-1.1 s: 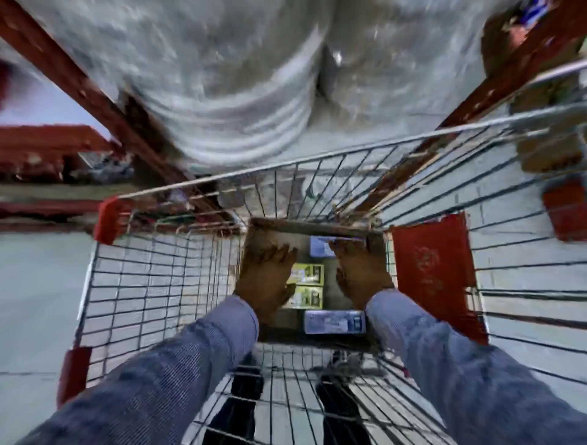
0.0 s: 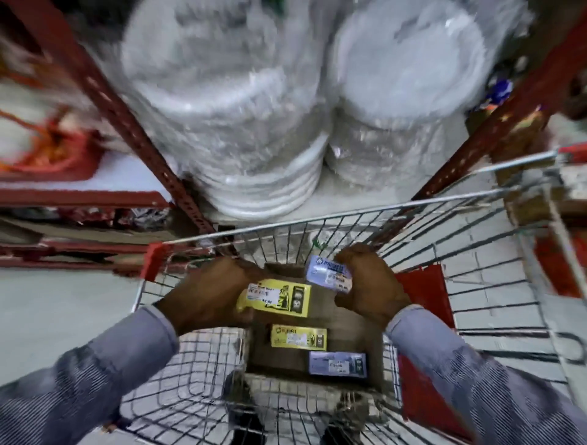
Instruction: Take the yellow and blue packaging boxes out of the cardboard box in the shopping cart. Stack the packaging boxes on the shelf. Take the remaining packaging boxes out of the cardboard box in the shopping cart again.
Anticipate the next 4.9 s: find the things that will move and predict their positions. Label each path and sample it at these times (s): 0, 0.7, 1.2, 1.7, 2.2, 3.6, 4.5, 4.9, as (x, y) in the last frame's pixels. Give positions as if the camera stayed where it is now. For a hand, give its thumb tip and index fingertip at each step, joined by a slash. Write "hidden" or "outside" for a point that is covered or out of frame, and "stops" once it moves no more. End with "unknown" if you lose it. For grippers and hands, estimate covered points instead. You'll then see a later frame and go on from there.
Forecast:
yellow packaging box: (299, 337) hidden hidden hidden hidden (308, 340) (296, 286) outside
blue packaging box: (338, 364) hidden hidden hidden hidden (335, 365) (333, 318) (396, 150)

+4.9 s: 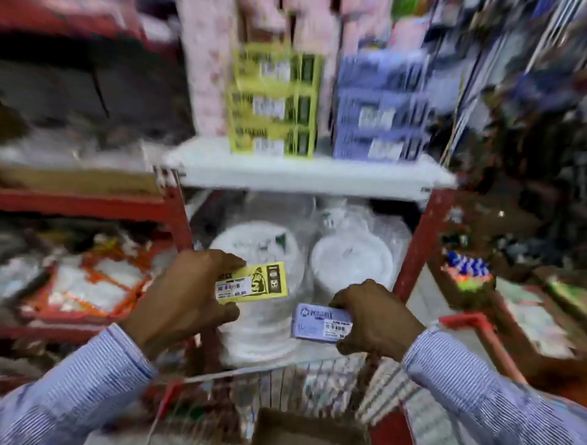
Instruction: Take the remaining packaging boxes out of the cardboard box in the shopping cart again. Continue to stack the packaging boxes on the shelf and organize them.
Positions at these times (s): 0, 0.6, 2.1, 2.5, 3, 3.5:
yellow packaging box: (250, 283) (257, 57) (271, 73) stops
blue packaging box: (326, 324) (390, 64) (393, 83) stops
left hand: (236, 311)/(243, 264) (241, 94)/(242, 28) (258, 94)/(250, 54) (270, 97)/(261, 47) (372, 102)/(377, 48) (369, 106)/(370, 58)
right hand: (339, 349)/(339, 318) (400, 94)/(416, 66) (270, 97)/(273, 36) (295, 83)/(307, 22) (410, 97)/(438, 40) (402, 102)/(427, 47)

